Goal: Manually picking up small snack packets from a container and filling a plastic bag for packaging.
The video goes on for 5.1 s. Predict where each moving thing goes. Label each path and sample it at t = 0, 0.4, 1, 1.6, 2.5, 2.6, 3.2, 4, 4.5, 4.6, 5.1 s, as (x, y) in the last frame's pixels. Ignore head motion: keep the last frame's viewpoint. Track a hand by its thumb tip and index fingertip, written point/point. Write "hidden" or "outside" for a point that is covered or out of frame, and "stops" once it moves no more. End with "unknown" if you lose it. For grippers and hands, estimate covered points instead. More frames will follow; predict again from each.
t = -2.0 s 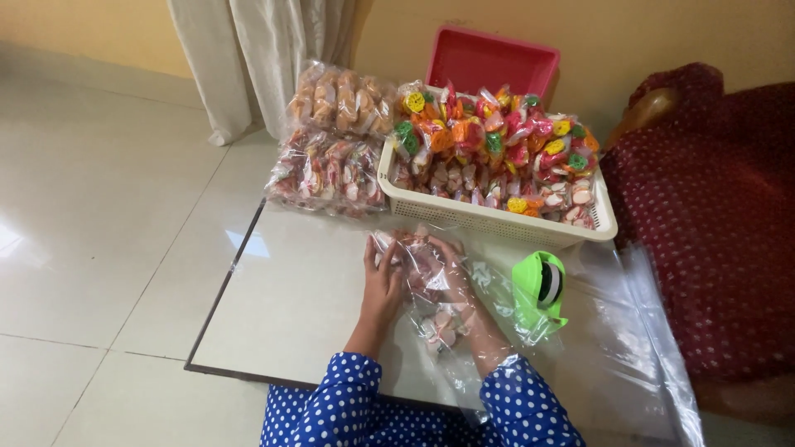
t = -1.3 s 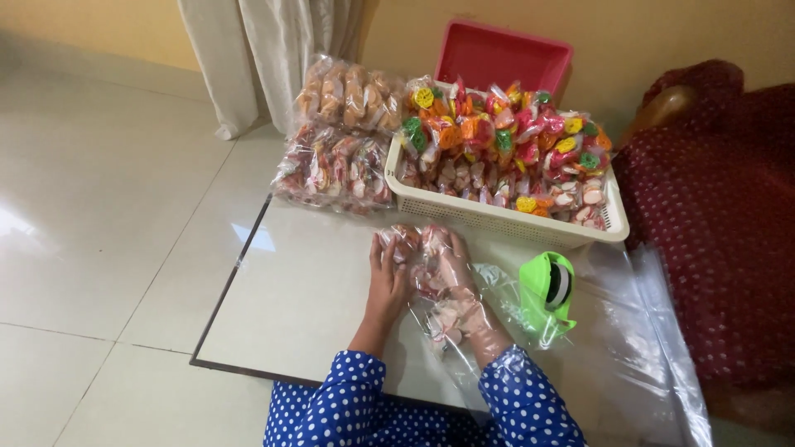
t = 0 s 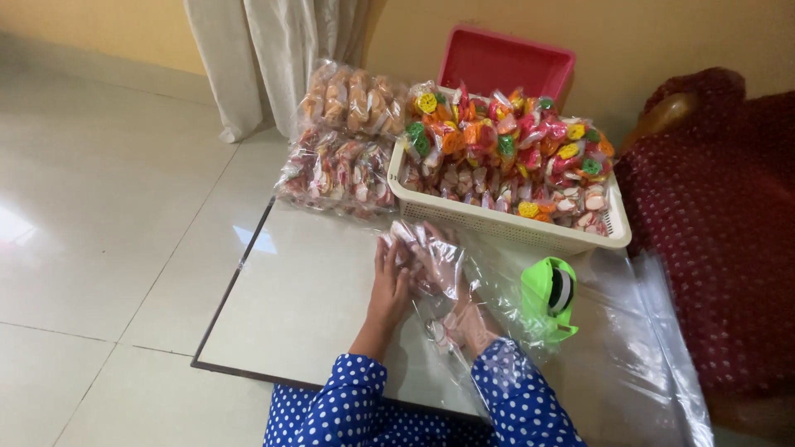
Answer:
pink and white snack packet: (425, 278) (428, 269) (417, 276) (435, 250) (462, 245) stops
pink and white snack packet: (447, 329) (447, 329) (447, 329) (447, 329) (447, 329) (447, 329) (443, 320) (466, 287) (477, 286) (477, 281) (477, 272)
left hand: (405, 272)/(395, 239) (399, 266)/(376, 239) (392, 258)/(381, 246) (390, 256)/(379, 240) (410, 253)/(408, 232) (410, 249)/(408, 229) (410, 251)/(408, 230) (409, 253)/(409, 231) (409, 254)/(409, 232) (409, 254)/(409, 232) (430, 260)/(426, 235)
right hand: (417, 250)/(421, 218) (412, 251)/(425, 225) (421, 302)/(430, 262) (440, 246)/(450, 241) (449, 259)/(468, 238) (447, 251)/(460, 228) (437, 344)/(441, 307) (485, 298)/(486, 286) (469, 287)/(500, 276) (467, 285)/(495, 269) (476, 282)/(494, 263)

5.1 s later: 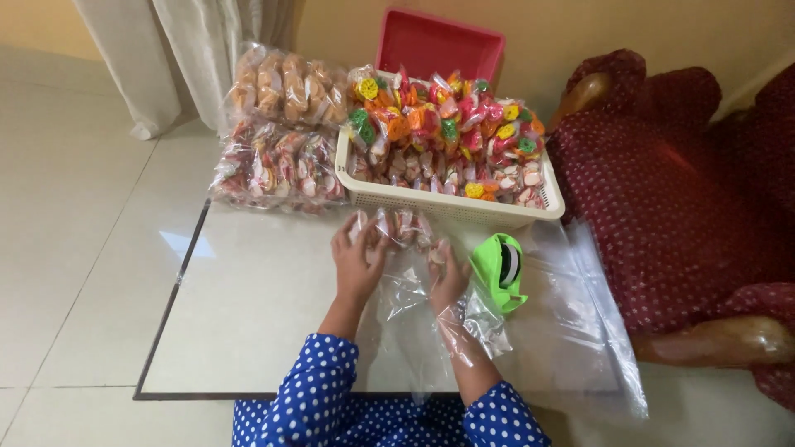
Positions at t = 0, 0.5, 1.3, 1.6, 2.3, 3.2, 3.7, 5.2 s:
clear plastic bag: (422, 302) (418, 285) (418, 280) (429, 295) (428, 309) (429, 306) (436, 307) (427, 312)
pink and white snack packet: (437, 256) (437, 234) (436, 225) stops
pink and white snack packet: hidden hidden hidden hidden (541, 195) (517, 183) (539, 272) (381, 268)
left hand: (389, 248)/(383, 223) (487, 305)/(485, 302) (484, 330)/(495, 314) (373, 255)/(358, 240) (356, 254)/(355, 235) (373, 262)/(372, 239) (430, 339)/(428, 308) (415, 337)/(419, 321)
right hand: (434, 263)/(449, 244) (435, 263)/(450, 246) (431, 246)/(438, 234) (436, 262)/(438, 245) (551, 283)/(539, 281) (515, 182)/(521, 183) (566, 269)/(567, 270) (382, 302)/(391, 265)

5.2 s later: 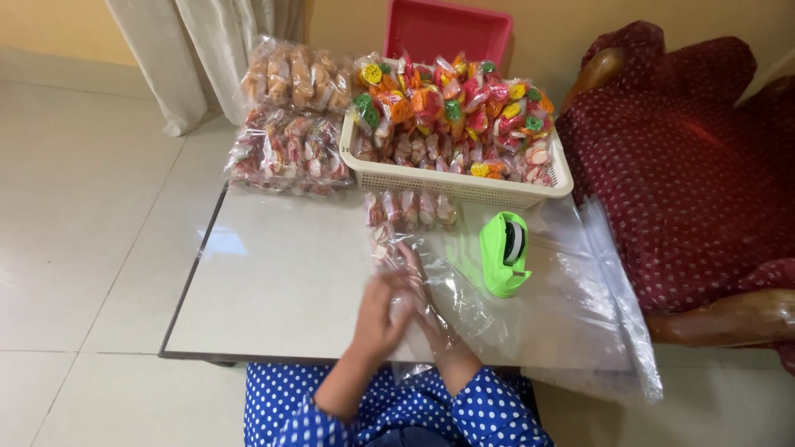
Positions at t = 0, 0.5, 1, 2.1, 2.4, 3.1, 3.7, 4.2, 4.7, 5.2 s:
clear plastic bag: (429, 286) (423, 283) (425, 282) (401, 282) (415, 286) (425, 287) (417, 268) (414, 266) (417, 271) (419, 271)
pink and white snack packet: (385, 246) (375, 233) (376, 233) (370, 230) (374, 233) stops
red and white snack packet: hidden hidden hidden (370, 140) (387, 144) (432, 364) (429, 287) (422, 276) (420, 271) (400, 248)
left hand: (412, 304)/(417, 291) (378, 258)/(383, 242) (379, 260)/(383, 241) (376, 260)/(384, 245) (381, 263)/(384, 244) (378, 261)/(383, 242) (380, 259)/(384, 239) (383, 259)/(382, 238) (410, 275)/(383, 238) (389, 262)/(382, 238)
right hand: (389, 280)/(398, 246) (388, 272)/(386, 240) (443, 377)/(425, 351) (368, 149)/(372, 155) (406, 155)/(409, 147) (440, 357)/(440, 336) (432, 298)/(454, 269) (423, 284)/(424, 267) (426, 285)/(434, 263) (418, 266)/(417, 248)

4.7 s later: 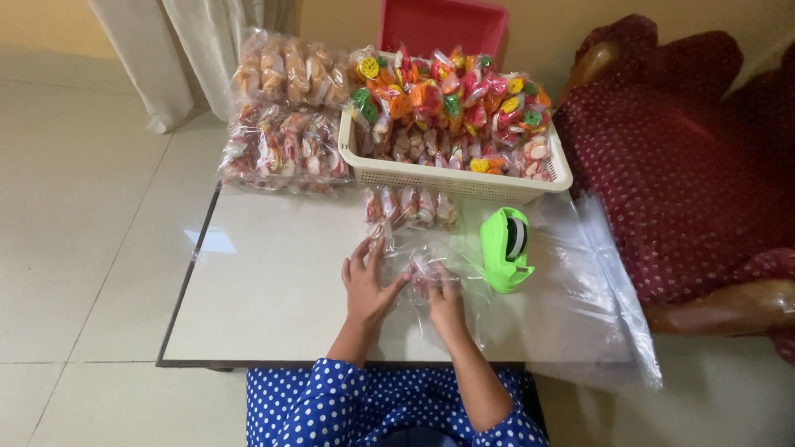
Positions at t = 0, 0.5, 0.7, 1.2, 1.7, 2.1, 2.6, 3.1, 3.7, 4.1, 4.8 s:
red and white snack packet: (424, 271) (403, 248) (400, 240) (397, 228) stops
pink and white snack packet: hidden hidden hidden hidden hidden hidden hidden (389, 139) (403, 136) (482, 352) (431, 275)
left hand: (414, 275)/(384, 238) (392, 262)/(383, 237) (392, 263)/(381, 238) (400, 267)/(400, 248) (393, 264)/(393, 240) stops
right hand: (428, 284)/(435, 262) (420, 266)/(418, 247) (415, 258)/(414, 242) (404, 261)/(407, 241) (414, 270)/(411, 243) (433, 332)/(426, 295) (444, 213)/(439, 208) (378, 137)/(396, 138) (422, 141)/(416, 142) (502, 340)/(487, 331) (432, 283)/(439, 271)

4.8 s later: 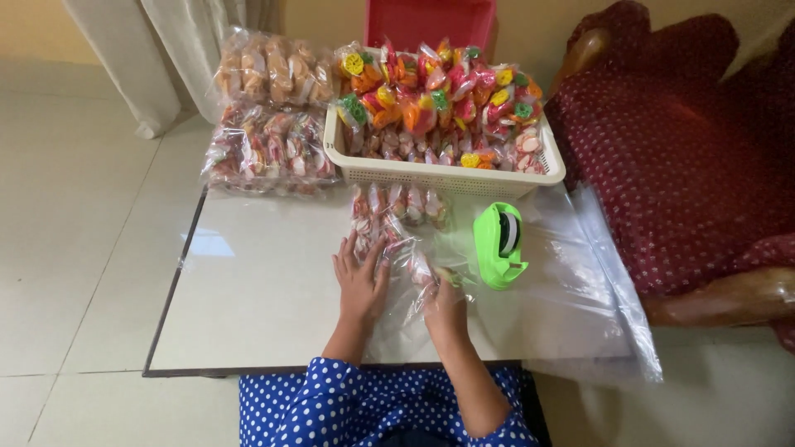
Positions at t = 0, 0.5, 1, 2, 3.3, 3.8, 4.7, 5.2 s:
pink and white snack packet: (422, 272) (413, 241) (409, 231) stops
pink and white snack packet: hidden (527, 161) (527, 161) (529, 164) (506, 333) (453, 336) (434, 266) (430, 241)
left hand: (387, 262)/(385, 238) (391, 263)/(388, 236) (396, 265)/(395, 240) (397, 268)/(393, 241) (448, 348)/(442, 304) (446, 318)/(454, 295) (462, 335)/(467, 319) (462, 337)/(468, 322)
right hand: (424, 280)/(432, 268) (417, 250)/(424, 240) (411, 275)/(414, 247) (532, 166)/(539, 166) (529, 323)/(528, 320) (450, 334)/(440, 310) (444, 271)/(441, 261) (417, 264)/(427, 252)

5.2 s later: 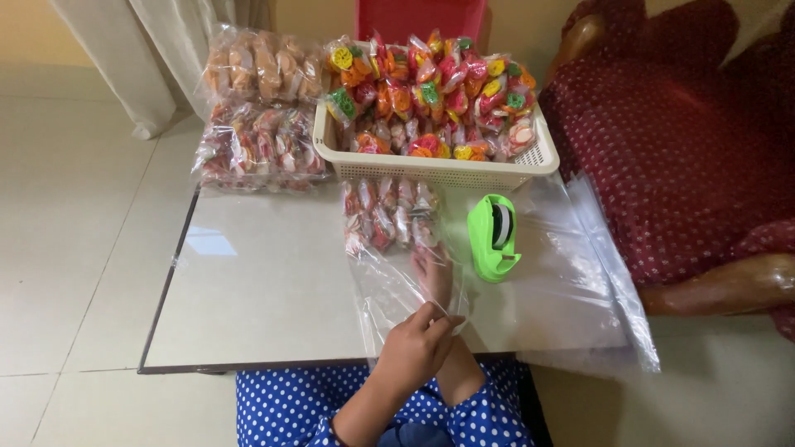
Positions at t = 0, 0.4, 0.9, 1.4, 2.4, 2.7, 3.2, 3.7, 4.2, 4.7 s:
pink and white snack packet: (519, 134) (519, 134) (519, 134) (519, 134) (530, 129) (520, 256) (465, 365) (444, 308) (440, 248) (438, 228)
left hand: (453, 331)/(459, 317) (457, 332)/(462, 317) (377, 244)/(362, 220) (356, 244)/(353, 223) (358, 245)/(358, 229) (394, 272)/(393, 250) (460, 320)/(457, 315) (465, 314)/(470, 304) (466, 318)/(471, 306) (468, 323)/(473, 314)
right hand: (412, 260)/(422, 248) (424, 258)/(438, 235) (429, 312)/(413, 286) (517, 262)/(506, 252) (548, 143)/(547, 141) (549, 253)/(549, 253) (477, 363)/(480, 361) (412, 335)/(419, 326) (416, 313)/(424, 298) (425, 305)/(437, 280)

